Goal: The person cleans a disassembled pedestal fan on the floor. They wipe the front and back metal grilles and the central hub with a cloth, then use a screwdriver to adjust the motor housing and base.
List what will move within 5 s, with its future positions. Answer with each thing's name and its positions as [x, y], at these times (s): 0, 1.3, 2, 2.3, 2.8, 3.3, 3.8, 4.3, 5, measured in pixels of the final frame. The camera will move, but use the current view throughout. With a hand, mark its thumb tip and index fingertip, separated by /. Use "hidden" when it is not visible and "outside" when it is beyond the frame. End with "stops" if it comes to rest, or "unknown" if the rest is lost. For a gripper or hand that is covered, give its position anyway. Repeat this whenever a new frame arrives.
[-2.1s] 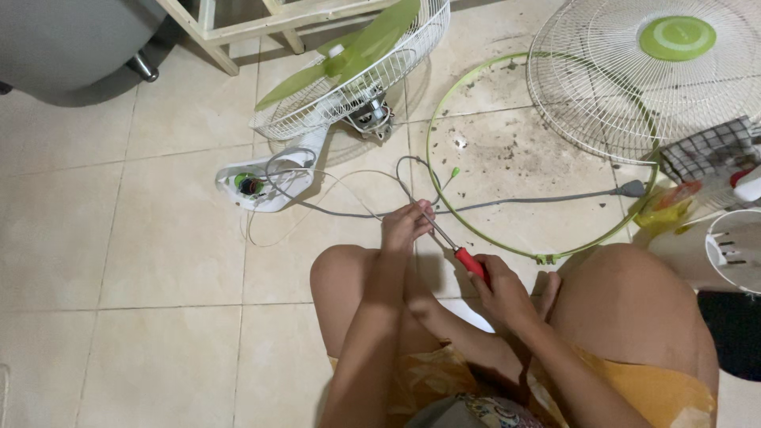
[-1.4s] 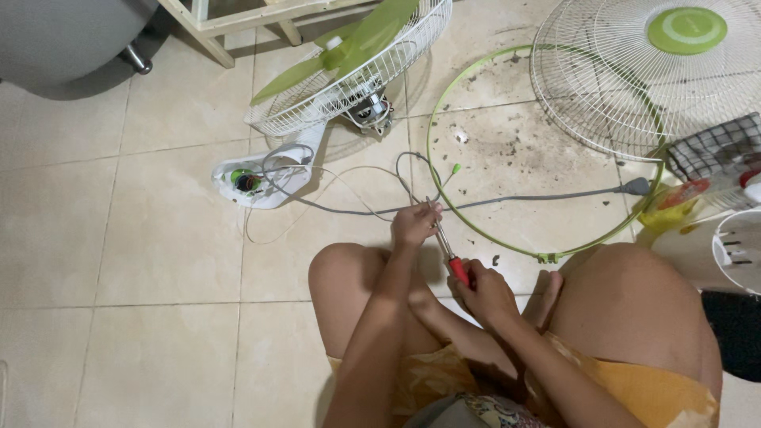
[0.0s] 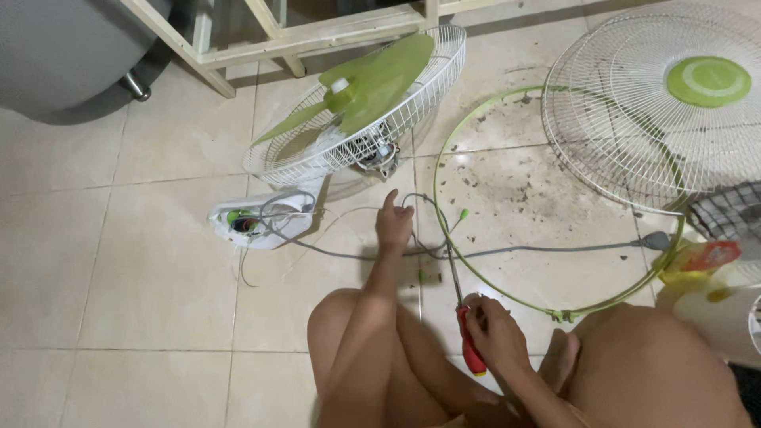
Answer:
left hand: [413, 208]/[395, 191] [404, 179]/[399, 188] [413, 188]/[409, 187] [409, 185]/[407, 189] [410, 193]/[404, 190] [388, 209]/[383, 203] [343, 234]/[313, 230] [320, 233]/[295, 225] [319, 235]/[310, 214]
right hand: [468, 314]/[475, 309] [467, 311]/[469, 302] [464, 313]/[466, 303] [465, 312]/[466, 303] [466, 314]/[467, 304] [454, 310]/[456, 294] [362, 278]/[339, 239] [327, 245]/[304, 220] [332, 249]/[306, 216]

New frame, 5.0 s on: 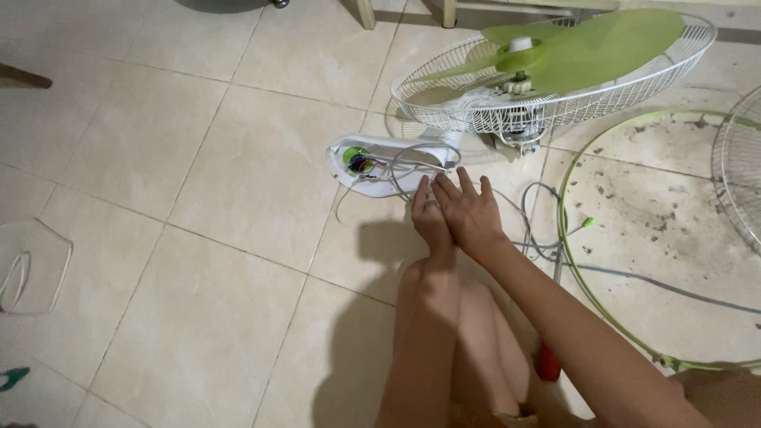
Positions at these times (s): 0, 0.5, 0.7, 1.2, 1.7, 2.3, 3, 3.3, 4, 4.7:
white fan with green blades: [518, 117] [518, 117] [518, 117] [518, 117] [518, 117] [518, 117] [518, 117] [518, 117] [516, 115] [499, 125]
left hand: [431, 205]/[426, 181] [437, 198]/[426, 189] [439, 202]/[437, 198] [451, 198]/[454, 191] [471, 198]/[469, 180] [482, 195]/[480, 177] [486, 196]/[482, 175] [494, 196]/[490, 169] [525, 169]/[511, 131] [501, 165]/[484, 143]
right hand: [452, 224]/[437, 182] [456, 224]/[439, 195] [457, 228]/[442, 196] [470, 233]/[457, 196] [488, 228]/[481, 190] [497, 227]/[491, 186] [497, 225]/[491, 183] [503, 221]/[499, 180] [528, 143]/[524, 128] [530, 164]/[541, 124]

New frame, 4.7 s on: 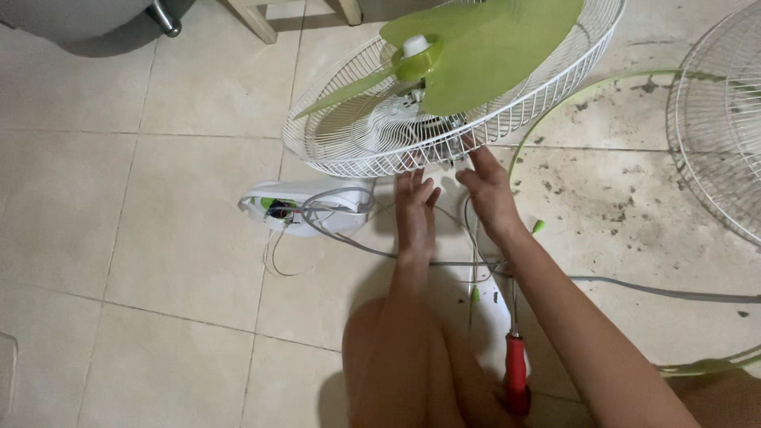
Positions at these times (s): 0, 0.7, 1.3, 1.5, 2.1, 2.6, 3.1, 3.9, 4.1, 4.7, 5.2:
left hand: [429, 180]/[410, 153] [438, 185]/[429, 166] [441, 184]/[427, 159] [444, 184]/[428, 156] [439, 177]/[429, 152] [440, 176]/[422, 148] [442, 178]/[433, 150] [444, 184]/[437, 148] [446, 184]/[440, 152] [447, 174]/[445, 174] [447, 175]/[444, 169]
right hand: [457, 177]/[461, 128] [467, 168]/[475, 135] [473, 177]/[478, 130] [473, 168]/[478, 126] [458, 155]/[451, 133] [458, 180]/[457, 135] [461, 195]/[449, 146] [453, 191]/[450, 146] [460, 190]/[453, 145] [473, 185]/[473, 128] [473, 178]/[468, 138]

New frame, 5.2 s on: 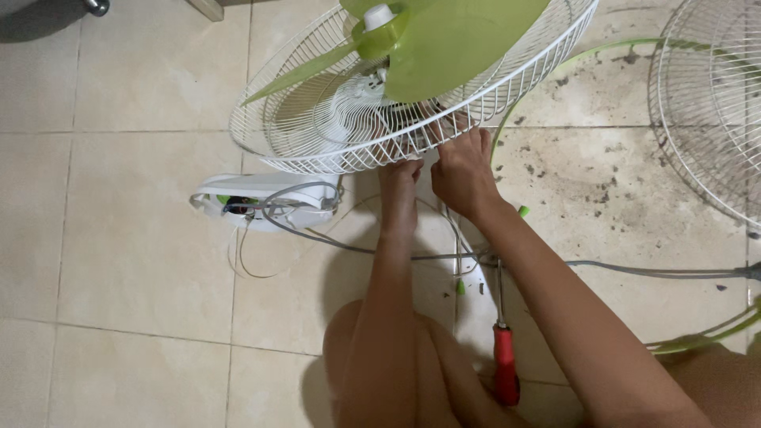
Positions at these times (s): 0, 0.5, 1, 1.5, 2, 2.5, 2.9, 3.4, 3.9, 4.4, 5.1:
white fan with green blades: [389, 107] [382, 104] [383, 103] [390, 109] [392, 106] [393, 107] [391, 106] [398, 112] [402, 122] [392, 128] [374, 143]
left hand: [419, 160]/[416, 155] [418, 159]/[405, 145] [420, 159]/[408, 138] [394, 155]/[394, 140] [393, 155]/[396, 144] [391, 153]/[393, 145] [398, 151]/[393, 140] [408, 152]/[397, 140] [392, 155]/[391, 148] [378, 170]/[377, 163] [349, 219]/[345, 182]
right hand: [445, 163]/[438, 121] [439, 161]/[439, 135] [438, 171]/[438, 111] [435, 157]/[428, 124] [440, 158]/[430, 120] [443, 154]/[432, 123] [450, 145]/[449, 121] [427, 139]/[440, 114] [416, 136]/[429, 104] [385, 144]/[403, 135] [352, 152]/[405, 157]

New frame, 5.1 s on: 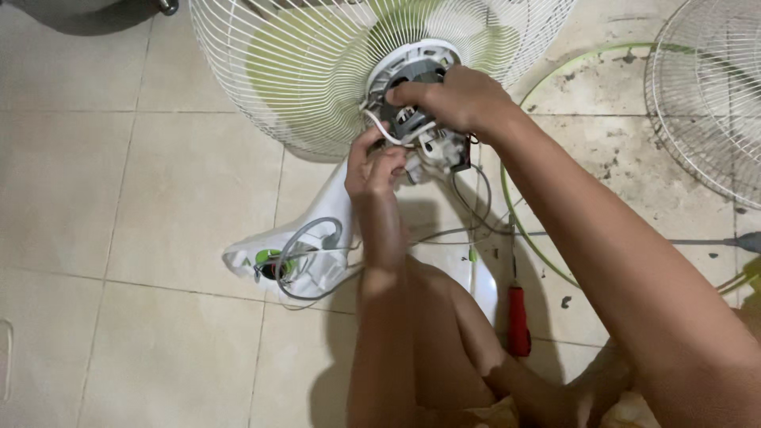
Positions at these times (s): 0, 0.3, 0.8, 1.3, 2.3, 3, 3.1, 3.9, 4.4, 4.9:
red-handled screwdriver: [516, 290] [516, 290] [516, 290] [516, 290] [516, 290] [516, 290] [516, 290] [517, 282] [556, 264] [651, 278]
white fan with green blades: [414, 100] [421, 95] [429, 106] [437, 116] [452, 117] [452, 125] [453, 126] [452, 123] [455, 123] [450, 118]
left hand: [391, 156]/[387, 131] [393, 156]/[388, 119] [432, 159]/[401, 123] [469, 165]/[419, 105] [466, 176]/[443, 111] [471, 182]/[437, 123] [473, 179]/[436, 121] [478, 169]/[429, 121] [475, 171]/[440, 115] [487, 168]/[428, 110]
right hand: [396, 106]/[435, 121] [410, 86]/[434, 113] [419, 82]/[444, 126] [424, 88]/[449, 133] [487, 109]/[473, 108] [502, 134]/[488, 118] [511, 150]/[494, 134] [497, 308]/[527, 283] [556, 294]/[572, 284] [672, 310]/[681, 294]

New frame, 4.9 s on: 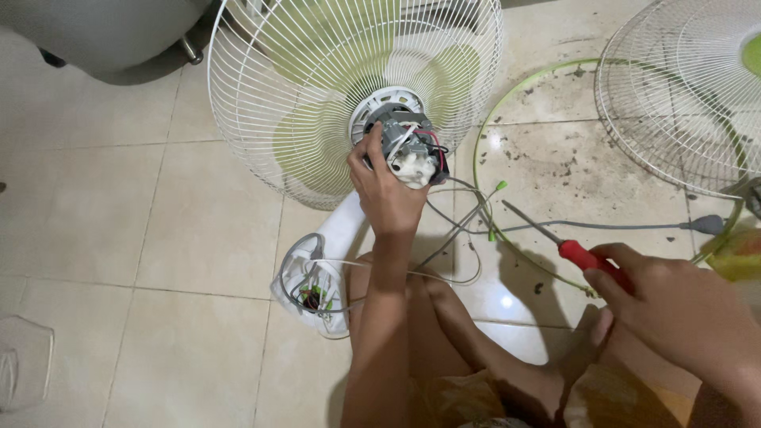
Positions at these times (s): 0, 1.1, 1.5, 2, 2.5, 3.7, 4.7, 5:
red-handled screwdriver: [567, 247] [466, 202] [451, 199] [459, 202] [457, 205] [454, 207] [443, 207] [443, 207]
left hand: [435, 171]/[376, 124] [425, 173]/[382, 125] [420, 175]/[386, 128] [424, 184]/[391, 130] stops
right hand: [593, 276]/[606, 265] [508, 243]/[504, 207] [493, 246]/[485, 204] [501, 248]/[494, 205] [502, 250]/[496, 207] [498, 244]/[496, 213] [473, 241]/[477, 215] [471, 238]/[478, 212]

